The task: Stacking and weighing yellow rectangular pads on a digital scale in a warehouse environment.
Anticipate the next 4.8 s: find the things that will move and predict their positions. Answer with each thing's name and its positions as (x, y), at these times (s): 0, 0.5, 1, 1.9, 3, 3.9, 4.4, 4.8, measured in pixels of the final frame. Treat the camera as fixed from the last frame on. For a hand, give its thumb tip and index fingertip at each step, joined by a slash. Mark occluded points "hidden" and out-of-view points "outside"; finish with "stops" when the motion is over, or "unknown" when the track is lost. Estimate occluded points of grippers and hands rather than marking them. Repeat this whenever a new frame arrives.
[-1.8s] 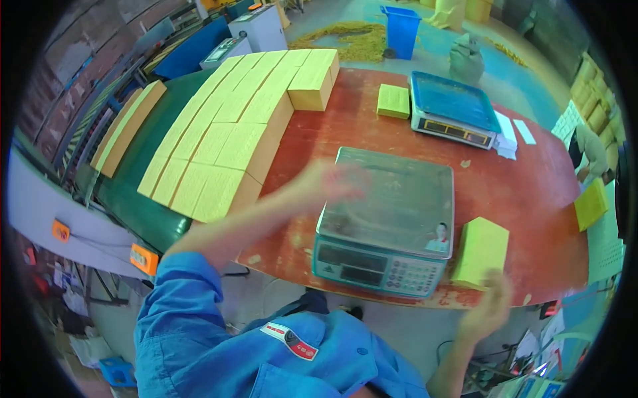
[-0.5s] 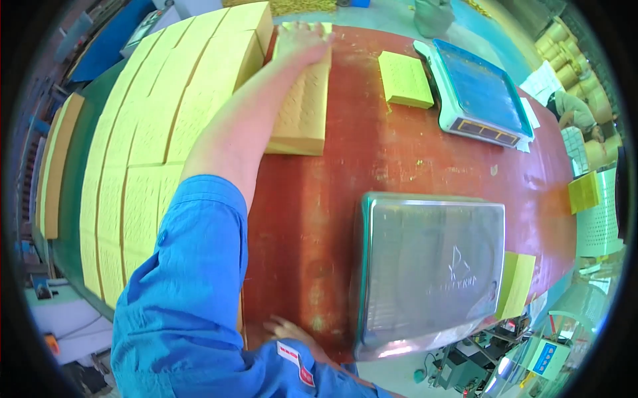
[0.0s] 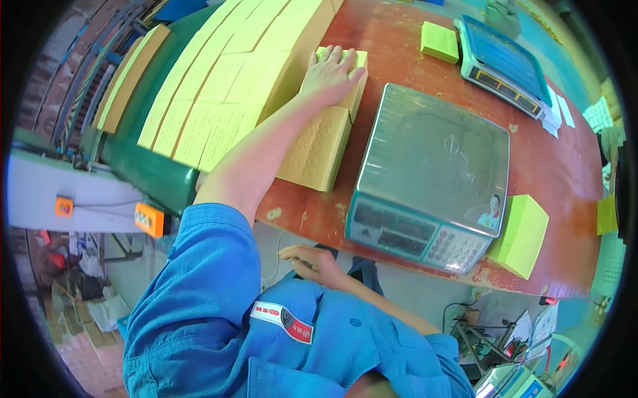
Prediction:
yellow paper stack: (315, 147) (310, 202) (287, 255) (472, 151) (456, 181) stops
yellow paper stack: (339, 82) (327, 113) (327, 113) (327, 113) (281, 207) (277, 247) (488, 80) (478, 79)
left hand: (361, 71)/(350, 48) (314, 168)/(298, 131) (278, 247)/(267, 216) (401, 161)/(430, 164) (272, 240)/(256, 209) (257, 265)/(264, 245) (456, 13)/(455, 23) (449, 32)/(447, 40)
right hand: (294, 263)/(286, 257) (333, 261)/(327, 254) (321, 258)/(307, 246) (454, 179)/(476, 123) (275, 187)/(278, 173) (307, 251)/(313, 223) (540, 104)/(515, 97) (535, 119)/(517, 100)

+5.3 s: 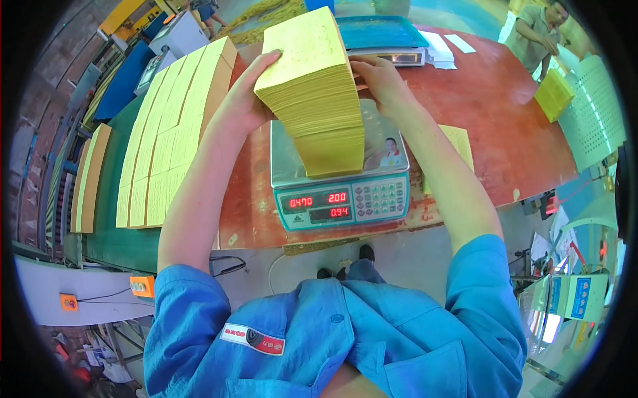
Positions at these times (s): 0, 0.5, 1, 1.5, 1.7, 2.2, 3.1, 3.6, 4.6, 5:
yellow paper stack: (331, 151) (331, 151) (328, 151) (331, 132) stops
thin bunch of yellow sheets: hidden hidden hidden hidden hidden hidden (456, 154) (454, 149) (299, 14) (302, 34)
left hand: (275, 50)/(291, 59) (285, 54)/(299, 64) (278, 80)/(292, 75) (268, 89)/(277, 84) (206, 177)/(216, 164) (227, 238)/(234, 233) (448, 195)/(453, 180) (446, 181)/(448, 174) (262, 23)/(274, 33) (270, 45)/(271, 57)
right hand: (348, 62)/(338, 64) (351, 72)/(342, 69) (359, 74)/(351, 70) (357, 63)/(346, 61) (431, 112)/(412, 98) (402, 245)/(390, 237) (451, 258)/(444, 250) (486, 223)/(476, 218) outside (324, 26)/(329, 18)

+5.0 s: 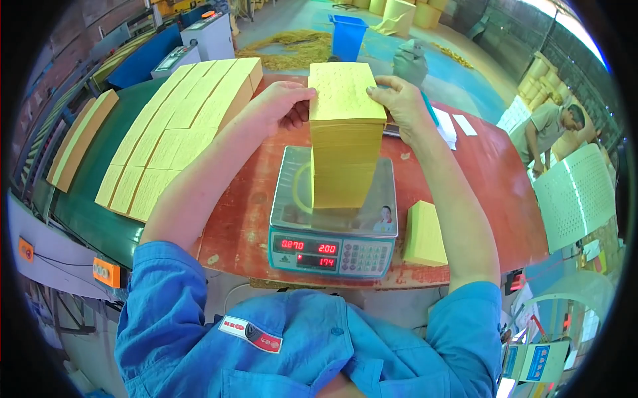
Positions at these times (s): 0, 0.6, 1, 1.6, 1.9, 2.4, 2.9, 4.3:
yellow paper stack: (340, 185) (340, 185) (340, 185) (340, 185) (340, 185) (320, 203) (313, 205) (523, 193)
yellow paper stack: (347, 134) (347, 134) (347, 134) (347, 134) (347, 134) (324, 137) (313, 147) (535, 168)
left hand: (315, 91)/(312, 103) (308, 100)/(303, 117) (193, 164)/(196, 173) (223, 151)/(228, 162) (245, 110)/(255, 120) (324, 98)/(321, 111) (297, 106)/(303, 119) (540, 160)/(528, 161)
right hand: (368, 91)/(371, 83) (380, 96)/(388, 88) (440, 181)/(434, 174) (425, 188)/(419, 180) (413, 169)/(406, 163) (367, 149)/(355, 142) (325, 236)/(312, 239) (519, 247)/(525, 240)

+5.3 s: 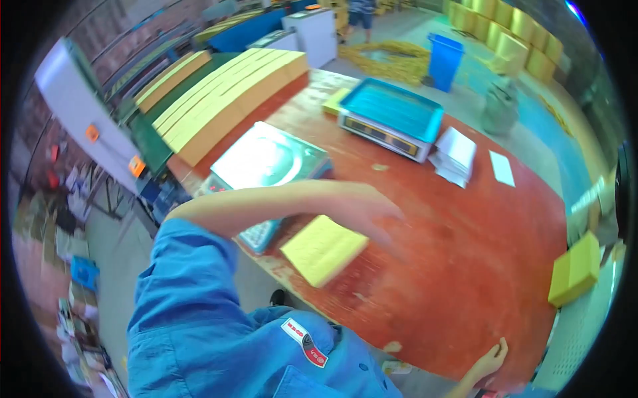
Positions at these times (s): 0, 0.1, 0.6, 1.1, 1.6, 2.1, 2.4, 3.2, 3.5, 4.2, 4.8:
yellow paper stack: (194, 141) (194, 141) (198, 143) (179, 184) (225, 142) (255, 149) stops
yellow paper stack: hidden hidden (205, 116) (205, 116) (205, 116) (205, 116) (218, 119) (171, 170) (172, 178) (210, 111) (218, 116)
left hand: (384, 244)/(399, 217) (285, 191)/(291, 171) (197, 139)/(195, 128) (170, 186)/(167, 170) (202, 157)/(219, 149) (215, 146)/(226, 165) (228, 125)/(222, 106) (169, 186)/(184, 194) (171, 185)/(179, 181) (211, 88)/(238, 95) (224, 95)/(248, 106)
right hand: (499, 344)/(502, 339) (496, 316)/(501, 306) (189, 234)/(190, 229) (178, 211)/(187, 204) (201, 175)/(197, 143) (247, 180)/(241, 152) (198, 171)/(196, 143) (185, 174)/(196, 169) (183, 184)/(195, 178) (274, 110)/(273, 118) (283, 123)/(278, 132)

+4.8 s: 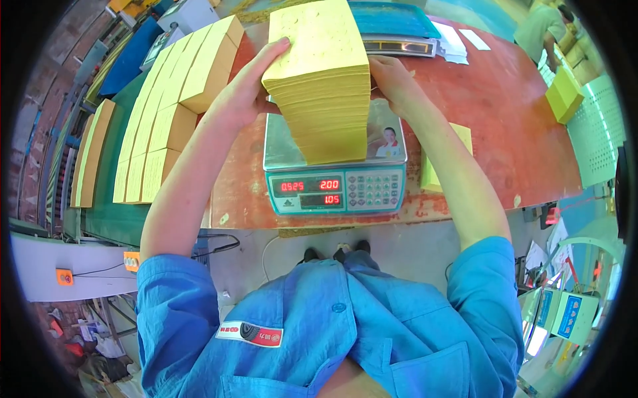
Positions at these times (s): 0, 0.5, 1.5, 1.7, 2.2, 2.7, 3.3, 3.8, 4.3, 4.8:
yellow paper stack: (319, 62) (327, 64) (322, 96) stops
thin bunch of yellow sheets: hidden hidden hidden hidden hidden (456, 151) (456, 185) (369, 34) (310, 21) (319, 26)
left hand: (287, 39)/(301, 54) (261, 58)/(291, 61) (219, 244)/(225, 242) (222, 231)/(230, 227) (386, 209)/(391, 205) (443, 186)/(446, 178) (444, 219)/(450, 205) (306, 47)/(314, 51) (272, 26)/(274, 40) (278, 27)/(275, 43)
right hand: (359, 58)/(350, 72) (377, 52)/(366, 56) (502, 175)/(501, 168) (494, 174)/(494, 167) (485, 175)/(487, 167) (488, 177)/(488, 171) (467, 205)/(462, 196) (426, 78)/(415, 68) (338, 11)/outside (353, 25)/(358, 9)

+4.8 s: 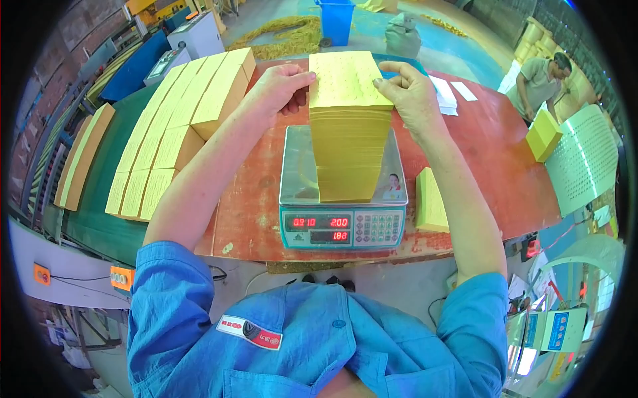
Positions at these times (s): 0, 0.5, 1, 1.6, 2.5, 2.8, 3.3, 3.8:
yellow paper stack: (348, 181) (348, 181) (348, 181) (348, 181) (332, 198) (322, 186) (455, 164) (512, 185)
yellow paper stack: (350, 129) (350, 129) (350, 129) (350, 129) (373, 139) (347, 133) (509, 137) (538, 157)
left hand: (312, 74)/(307, 88) (286, 86)/(281, 105) (205, 244)/(211, 251) (227, 229)/(232, 238) (305, 91)/(314, 109) (285, 96)/(294, 107) (411, 88)/(409, 96) (523, 143)/(517, 148)
right hand: (377, 83)/(381, 69) (400, 90)/(400, 83) (459, 184)/(454, 178) (455, 181)/(448, 175) (383, 168)/(383, 155) (337, 216)/(324, 219) (483, 178)/(466, 174) (530, 180)/(521, 181)

